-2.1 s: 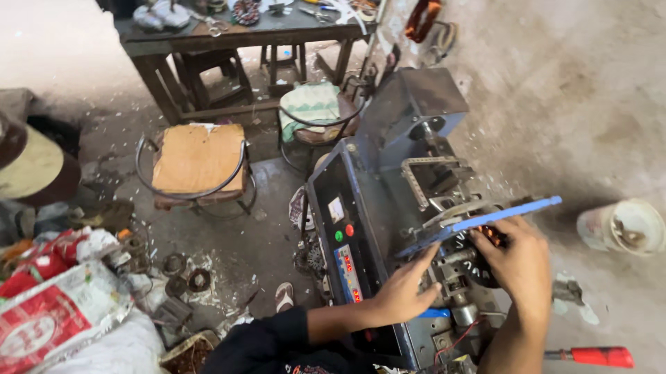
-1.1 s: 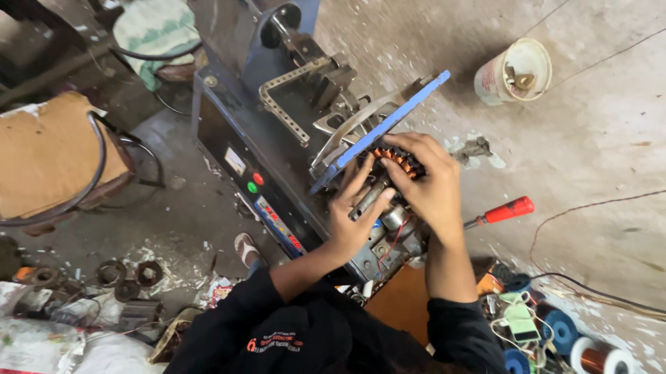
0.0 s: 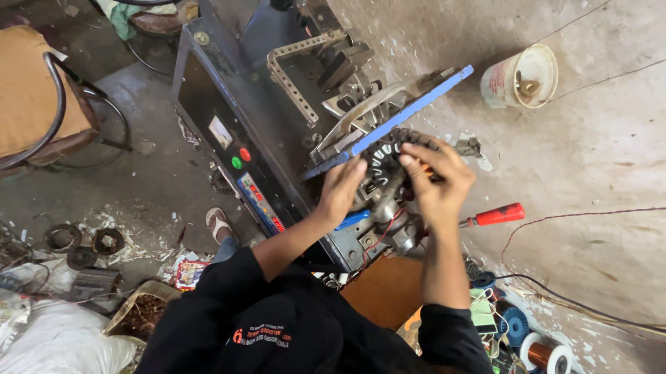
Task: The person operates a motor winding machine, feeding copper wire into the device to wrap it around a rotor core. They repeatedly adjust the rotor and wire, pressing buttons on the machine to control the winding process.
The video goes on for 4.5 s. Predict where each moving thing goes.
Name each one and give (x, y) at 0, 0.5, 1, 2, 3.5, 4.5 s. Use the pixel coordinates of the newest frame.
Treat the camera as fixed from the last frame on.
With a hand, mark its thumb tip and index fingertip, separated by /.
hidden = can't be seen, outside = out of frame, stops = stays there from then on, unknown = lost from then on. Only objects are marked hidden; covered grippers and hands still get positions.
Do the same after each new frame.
left hand: (363, 164)/(373, 151) (360, 147)/(371, 140) (350, 145)/(367, 135) (308, 197)/(315, 195) (351, 158)/(367, 143) (367, 149)/(380, 129)
right hand: (402, 157)/(410, 144) (390, 152)/(394, 137) (380, 146)/(387, 133) (385, 142)/(388, 128) (370, 145)/(368, 125) (374, 145)/(378, 127)

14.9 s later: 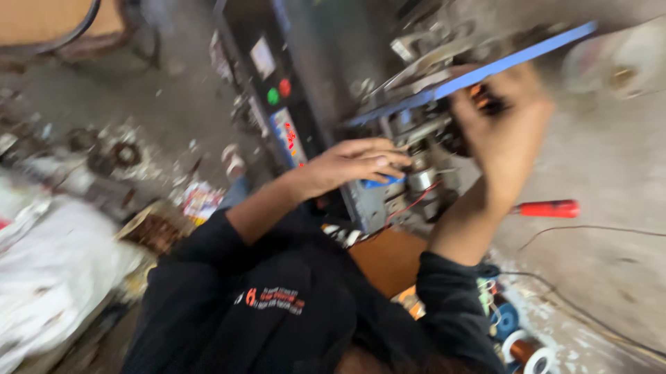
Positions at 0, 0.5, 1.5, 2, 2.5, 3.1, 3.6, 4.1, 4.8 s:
rotor core with copper coils and shaft: (466, 116) (465, 116) (463, 114) (465, 114) (475, 114) (477, 109) (467, 113) (465, 132) (466, 134)
left hand: (375, 159)/(395, 148) (245, 109)/(252, 100) unknown
right hand: (458, 97)/(462, 72) (471, 106)/(484, 95) (469, 101)/(476, 91) (463, 99)/(464, 74) (469, 92)/(478, 68) (472, 90)/(487, 62) (472, 94)/(486, 67) (460, 127)/(511, 102) (464, 132)/(475, 122)

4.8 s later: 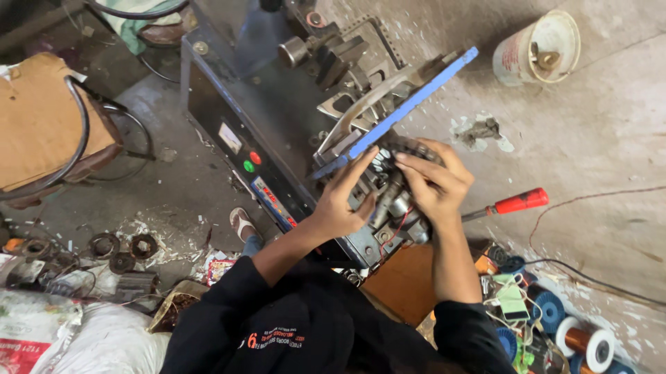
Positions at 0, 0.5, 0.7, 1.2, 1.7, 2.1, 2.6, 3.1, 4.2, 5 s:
rotor core with copper coils and shaft: (401, 166) (409, 178) (406, 162) (390, 160) (391, 159) (390, 159) (382, 157) (387, 153) (386, 156) (385, 158)
left hand: (380, 192)/(377, 148) (396, 190)/(413, 151) (370, 154)/(391, 141) (354, 147)/(371, 139) (348, 144)/(364, 134) (355, 146)/(370, 138) (257, 210)/(243, 189) (259, 204)/(246, 190) (367, 143)/(381, 123) (363, 145)/(376, 121)
right hand: (401, 164)/(404, 154) (416, 180)/(422, 168) (406, 158)/(411, 143) (383, 147)/(385, 132) (371, 140)/(369, 125) (371, 144)/(367, 125) (377, 142)/(378, 126) (376, 136)/(374, 120) (367, 146)/(360, 126) (366, 145)/(360, 127)

